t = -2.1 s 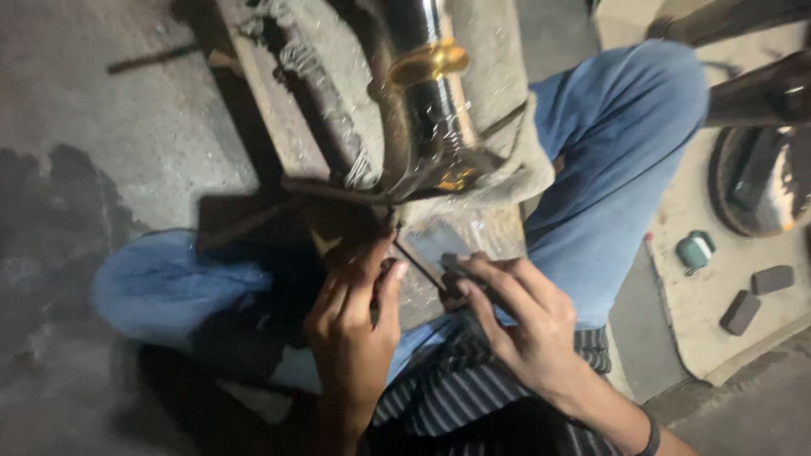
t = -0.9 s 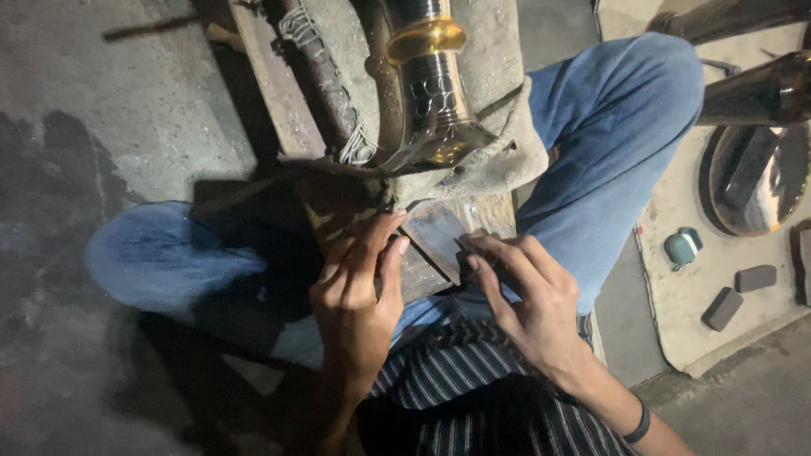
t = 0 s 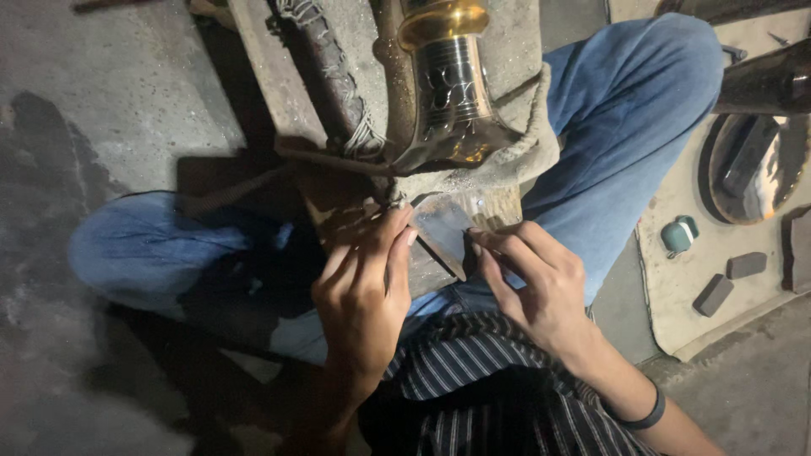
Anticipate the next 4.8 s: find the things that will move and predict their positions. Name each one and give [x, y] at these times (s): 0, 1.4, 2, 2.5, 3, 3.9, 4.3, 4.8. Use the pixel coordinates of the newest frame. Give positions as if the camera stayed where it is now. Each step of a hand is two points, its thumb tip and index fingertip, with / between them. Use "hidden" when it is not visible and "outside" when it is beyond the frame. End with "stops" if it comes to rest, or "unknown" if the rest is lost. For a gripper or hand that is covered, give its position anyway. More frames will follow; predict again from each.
small metal engraving chisel: [474, 241] [478, 222] [487, 242] [479, 223] [483, 232] [491, 242] [490, 240] [461, 209]

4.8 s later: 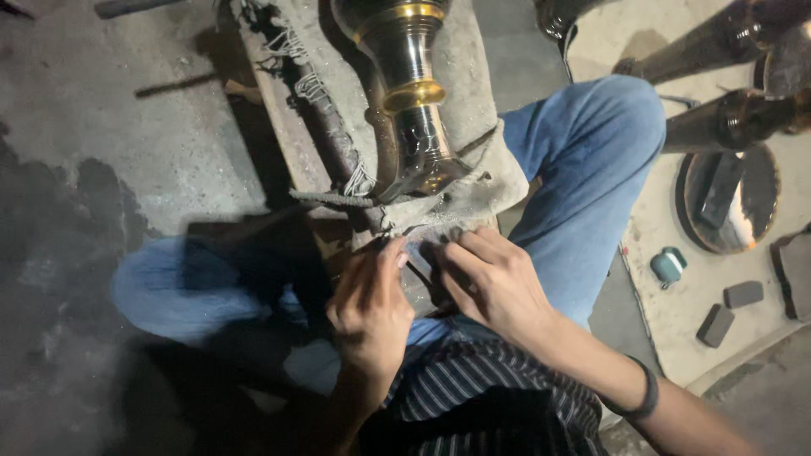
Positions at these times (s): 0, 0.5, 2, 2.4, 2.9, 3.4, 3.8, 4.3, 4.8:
small metal engraving chisel: [444, 243] [468, 268] [446, 234] [444, 232] [468, 264] [439, 231] [449, 233] [469, 256] [444, 228]
right hand: [456, 288]/[461, 272] [466, 292]/[467, 275] [458, 286]/[467, 270] [457, 284]/[463, 267] [464, 285]/[467, 267] [453, 281]/[459, 265] [460, 279]/[466, 267] [467, 281]/[464, 254] [461, 276]/[467, 260]

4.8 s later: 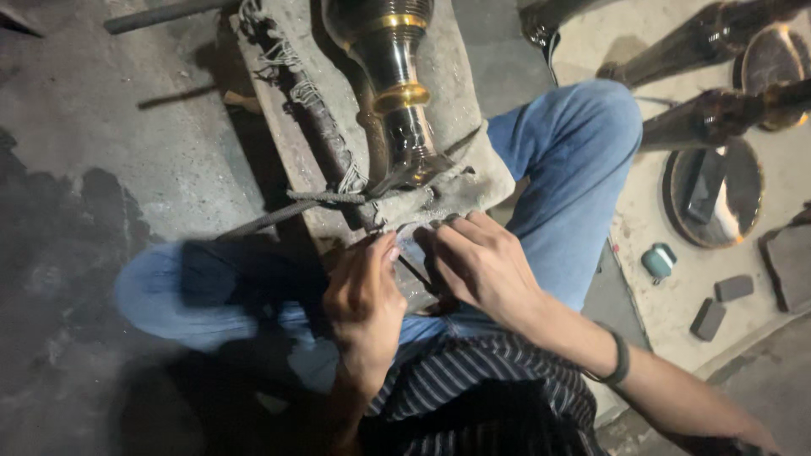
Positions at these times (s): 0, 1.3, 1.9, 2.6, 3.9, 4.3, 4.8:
small metal engraving chisel: [435, 227] [473, 41] [517, 189] [554, 238] [587, 255] [508, 249] [461, 257]
small red-handled tool: hidden hidden hidden [510, 201] [530, 222] hidden hidden
left hand: [391, 254]/[392, 236] [362, 261]/[364, 241] [395, 239]/[375, 213] [550, 258]/[552, 213] [594, 283]/[572, 251] [406, 240]/[398, 220] [395, 256]/[387, 236]
right hand: [452, 273]/[457, 257] [477, 52]/[487, 43] [525, 191]/[530, 150] [542, 261]/[535, 234] [579, 287]/[566, 253] [514, 255]/[520, 235] [482, 278]/[469, 249]

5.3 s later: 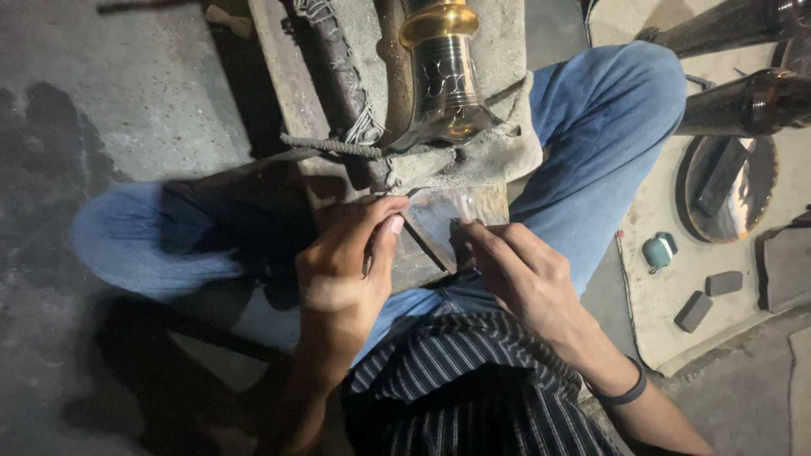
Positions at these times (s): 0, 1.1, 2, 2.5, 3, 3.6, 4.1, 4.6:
small metal engraving chisel: [461, 227] [462, 233] [461, 225] [458, 225] [465, 241] [478, 246] [455, 209] [476, 241]
left hand: [395, 220]/[397, 200] [397, 221]/[400, 203] [398, 223]/[400, 200] [405, 222]/[408, 202] [400, 221]/[404, 205] [398, 222]/[403, 204] [406, 230]/[408, 209] [425, 243]/[407, 205]
right hand: [475, 254]/[469, 224] [475, 250]/[474, 227] [473, 250]/[467, 221] [470, 266]/[462, 236] [471, 269]/[454, 227] [472, 269]/[464, 238] [471, 267]/[474, 243] [479, 266]/[467, 228]

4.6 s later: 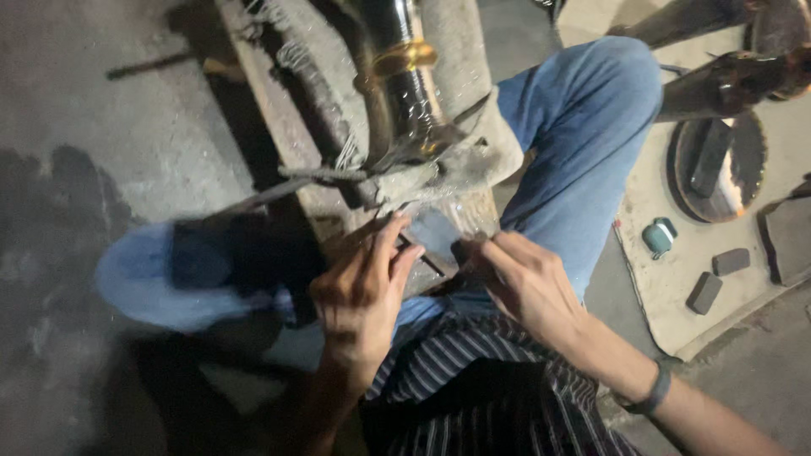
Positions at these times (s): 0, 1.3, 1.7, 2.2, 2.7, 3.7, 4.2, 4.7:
small metal engraving chisel: [469, 244] [469, 244] [454, 233] [452, 216] [457, 226] [476, 18] outside [463, 9]
left hand: [420, 251]/[399, 217] [419, 250]/[402, 217] [418, 250]/[405, 219] [418, 253]/[406, 222] [416, 250]/[405, 221] [375, 247]/[366, 233] [372, 242]/[360, 230] [365, 251]/[356, 237]
right hand: [475, 267]/[459, 233] [471, 256]/[463, 238] [460, 261]/[460, 248] [459, 266]/[448, 222] [455, 265]/[451, 238] [494, 37]/[490, 17] outside outside

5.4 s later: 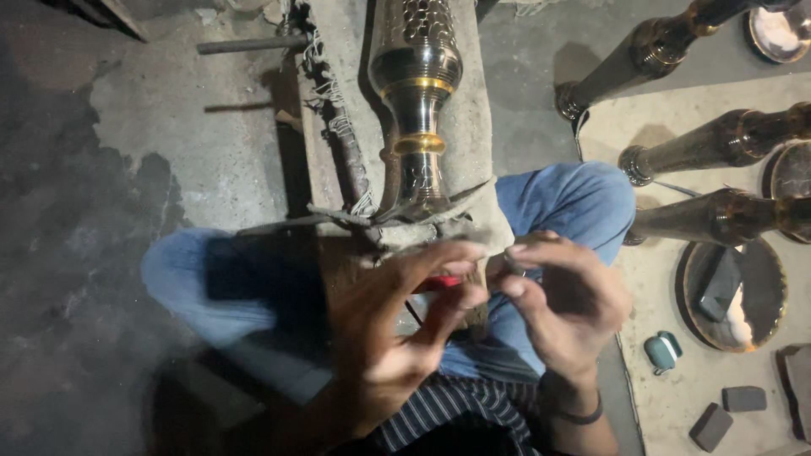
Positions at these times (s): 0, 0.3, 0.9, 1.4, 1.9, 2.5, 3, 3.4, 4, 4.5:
small metal engraving chisel: [514, 267] [517, 293] [522, 299] [529, 300] [547, 332] [494, 305] [454, 308] [448, 307] [456, 319] [436, 296]
small red-handled tool: [442, 281] hidden hidden hidden hidden [379, 292] [370, 317] [390, 338] stops
left hand: [472, 293]/[465, 255] [510, 299]/[493, 274] [531, 334]/[508, 310] [520, 321]/[509, 303] [541, 346]/[527, 319] [411, 297]/[403, 261] [404, 308]/[388, 269] [429, 342]/[392, 262] [433, 343]/[395, 269] [434, 337]/[390, 268]
right hand: [512, 273]/[525, 252] [519, 289]/[543, 279] [536, 311]/[555, 291] [537, 327]/[563, 290] [547, 338]/[575, 307] [499, 308]/[515, 295] [467, 328]/[467, 310] [458, 323]/[452, 303] [462, 334]/[453, 317] [447, 332]/[441, 307]

